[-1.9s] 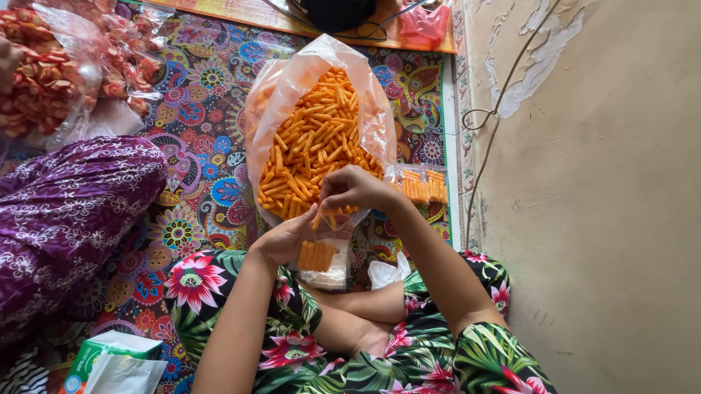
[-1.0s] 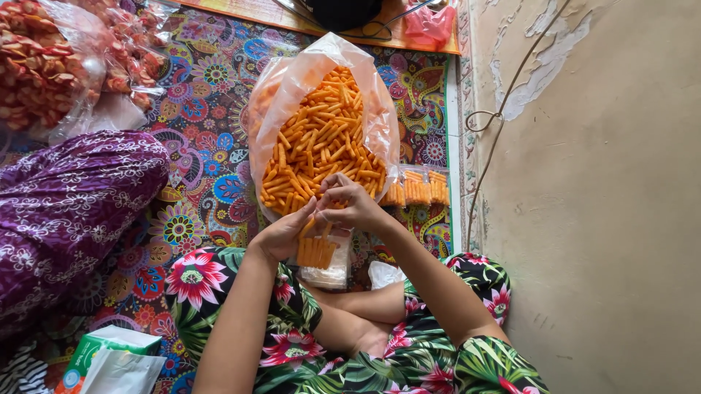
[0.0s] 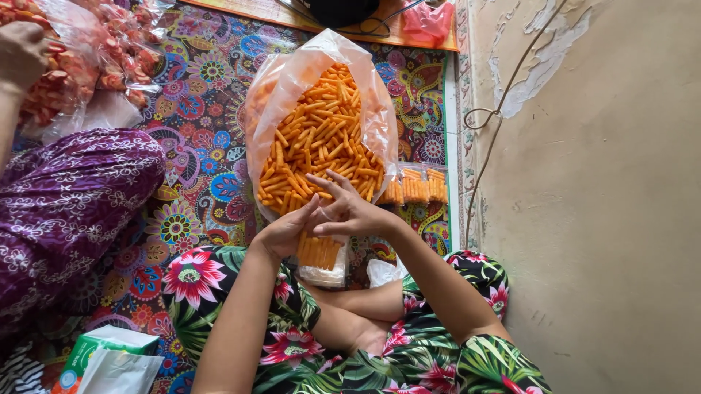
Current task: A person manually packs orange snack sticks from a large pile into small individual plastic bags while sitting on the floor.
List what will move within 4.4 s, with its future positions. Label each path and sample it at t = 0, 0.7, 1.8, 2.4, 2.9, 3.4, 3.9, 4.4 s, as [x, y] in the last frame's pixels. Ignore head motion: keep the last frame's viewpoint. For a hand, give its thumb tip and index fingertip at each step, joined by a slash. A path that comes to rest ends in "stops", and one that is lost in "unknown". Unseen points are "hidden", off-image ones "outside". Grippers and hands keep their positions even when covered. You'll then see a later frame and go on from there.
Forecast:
small clear plastic bag of snack sticks: [320, 241] [323, 215] [325, 205] [327, 210] [328, 206] [307, 185] [314, 187] [315, 190]
orange snack stick: hidden hidden hidden hidden hidden hidden [365, 175] [352, 193]
left hand: [315, 190]/[343, 210] [318, 202]/[326, 181] [310, 187]/[326, 177] [315, 200]/[325, 181] [313, 208]/[320, 188] [291, 190]/[295, 170] [294, 190]/[299, 170] [297, 194]/[302, 175]
right hand: [319, 226]/[311, 224] [336, 204]/[327, 194] [347, 202]/[346, 200] [347, 219]/[342, 222] [351, 213]/[340, 215] [327, 201]/[335, 195] [377, 178]/[381, 175] [366, 190]/[366, 186]

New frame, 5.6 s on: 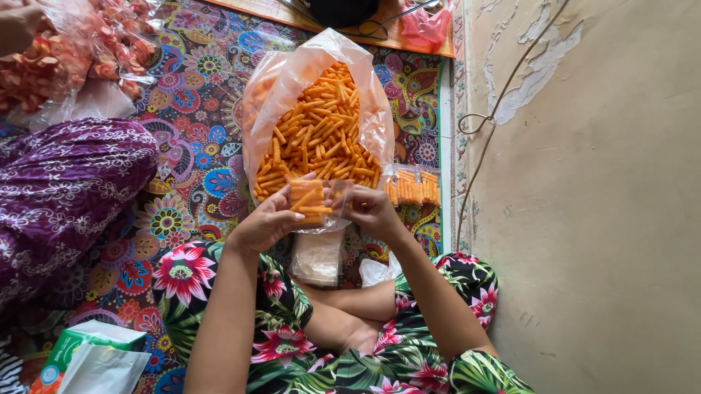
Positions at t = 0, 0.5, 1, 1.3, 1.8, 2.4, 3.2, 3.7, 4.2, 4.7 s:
small clear plastic bag of snack sticks: [319, 204] [320, 198] [320, 198] [321, 200] [323, 202] [320, 203] [296, 180] [303, 182] [309, 187] [311, 193]
orange snack stick: hidden hidden hidden hidden hidden hidden hidden [358, 168] [330, 186] [316, 193]
left hand: [301, 215]/[310, 173] [300, 202]/[311, 175] [302, 200]/[312, 178] [305, 203]/[315, 182] [309, 218]/[316, 186] [304, 206]/[312, 178] [278, 184]/[282, 165] [285, 187]/[291, 170] [292, 191]/[296, 173] [297, 197]/[303, 179]
right hand: [335, 212]/[333, 206] [359, 204]/[338, 206] [346, 209]/[333, 202] [334, 215]/[333, 205] [328, 219]/[332, 205] [335, 209]/[327, 206] [321, 171]/[329, 172] [373, 164]/[375, 159] [344, 184]/[345, 178] [325, 196]/[329, 193]

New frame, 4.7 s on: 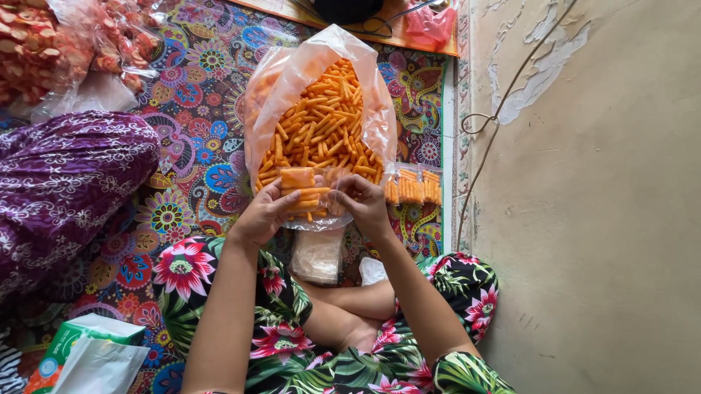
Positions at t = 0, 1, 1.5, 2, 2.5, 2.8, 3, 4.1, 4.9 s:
orange snack stick: hidden hidden hidden hidden hidden hidden [368, 154] [346, 176] [331, 172]
left hand: [297, 194]/[303, 176] [300, 198]/[307, 181] [290, 185]/[303, 175] [291, 188]/[302, 167] [279, 174]/[288, 167] [278, 169]/[288, 162] [277, 169]/[287, 163] [280, 172]/[290, 160] [283, 172]/[294, 162]
right hand: [326, 193]/[330, 190] [323, 200]/[323, 199] [332, 194]/[318, 192] [322, 200]/[313, 192] [339, 181]/[336, 169] [365, 173]/[361, 165] [368, 171]/[364, 168] [362, 175]/[364, 178] [348, 177]/[346, 172]

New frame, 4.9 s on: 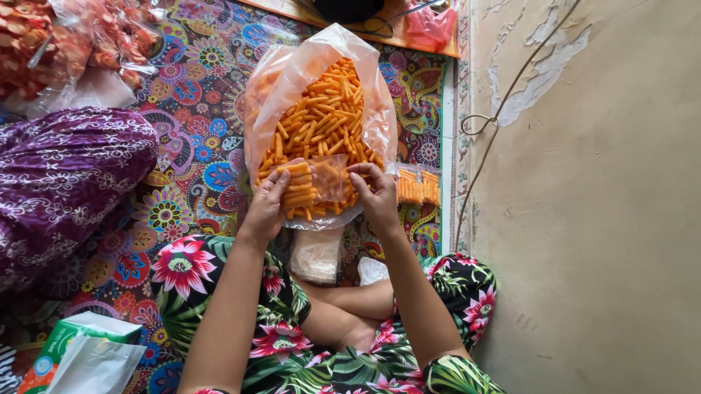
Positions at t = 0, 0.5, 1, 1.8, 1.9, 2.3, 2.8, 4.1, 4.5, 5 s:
orange snack stick: hidden hidden hidden [353, 159] [362, 159] [356, 173] [332, 188] hidden hidden hidden
left hand: [285, 170]/[295, 160] [290, 171]/[301, 162] [292, 173]/[306, 161] [280, 169]/[295, 155] [281, 170]/[296, 155] [286, 173]/[300, 163] [295, 180]/[310, 172] [299, 188]/[305, 177] [283, 177]/[285, 162] [287, 179]/[289, 165]
right hand: [350, 175]/[347, 170] [352, 178]/[342, 180] [334, 190]/[339, 177] [363, 170]/[360, 159] [375, 170]/[374, 156] [371, 176]/[367, 164] [349, 189]/[348, 180] [342, 194]/[325, 187] [338, 195]/[339, 193] [334, 184]/[341, 182]

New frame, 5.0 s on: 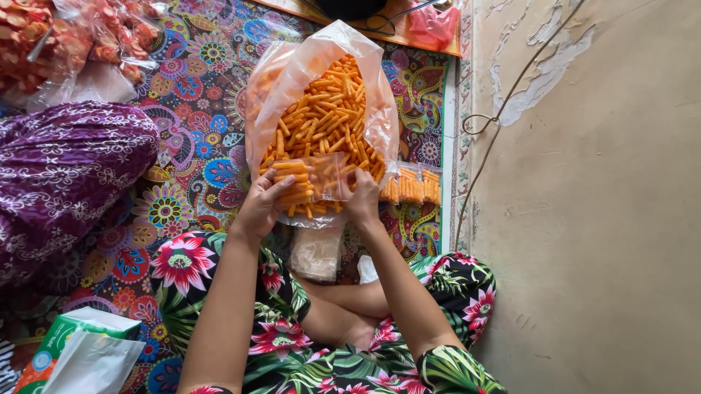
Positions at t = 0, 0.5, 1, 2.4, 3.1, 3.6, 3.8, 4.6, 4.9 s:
small clear plastic bag of snack sticks: [308, 181] [312, 183] [322, 195] [305, 183] [302, 182] [308, 184] [308, 186] [316, 193] [320, 196]
orange snack stick: hidden [362, 176] [339, 186] hidden hidden hidden hidden hidden hidden
orange snack stick: hidden hidden hidden hidden hidden [354, 173] [341, 179] [331, 185] [324, 189]
left hand: [290, 177]/[293, 163] [295, 180]/[299, 169] [310, 189]/[314, 178] [285, 170]/[293, 167] [281, 166]/[289, 161] [289, 170]/[296, 165] [291, 171]/[299, 166] [302, 179]/[309, 173] [307, 185]/[314, 181]
right hand: [338, 182]/[344, 180] [372, 179]/[378, 176] [352, 190]/[354, 186] [363, 165]/[355, 156] [349, 147]/[351, 139] [366, 175]/[371, 166] [353, 186]/[359, 179] [341, 187]/[348, 181] [330, 191]/[339, 184]

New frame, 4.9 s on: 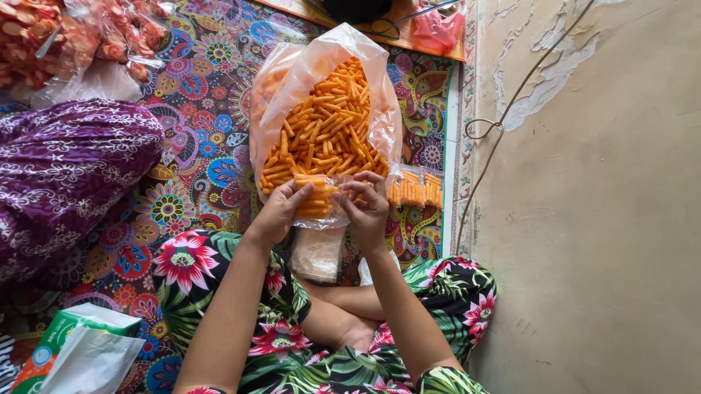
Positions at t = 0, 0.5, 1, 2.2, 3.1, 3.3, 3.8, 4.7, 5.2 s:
small clear plastic bag of snack sticks: [321, 197] [320, 195] [316, 193] [306, 176] [312, 179] [312, 179] [305, 173] [311, 180] [315, 183]
orange snack stick: hidden hidden hidden hidden [327, 166] [323, 173] [310, 169] [320, 178] [326, 180]
left hand: [308, 185]/[315, 182] [303, 181]/[311, 178] [303, 180]/[308, 172] [281, 166]/[289, 160] [289, 170]/[299, 159] [289, 170]/[299, 160] [279, 165]/[288, 159] [291, 171]/[299, 165] [295, 172]/[303, 164]
right hand: [332, 192]/[340, 185] [336, 196]/[333, 187] [350, 190]/[345, 174] [349, 173]/[350, 168] [347, 168]/[337, 161] [340, 172]/[329, 168] [354, 179]/[355, 172] [359, 175]/[359, 170] [352, 179]/[341, 184]

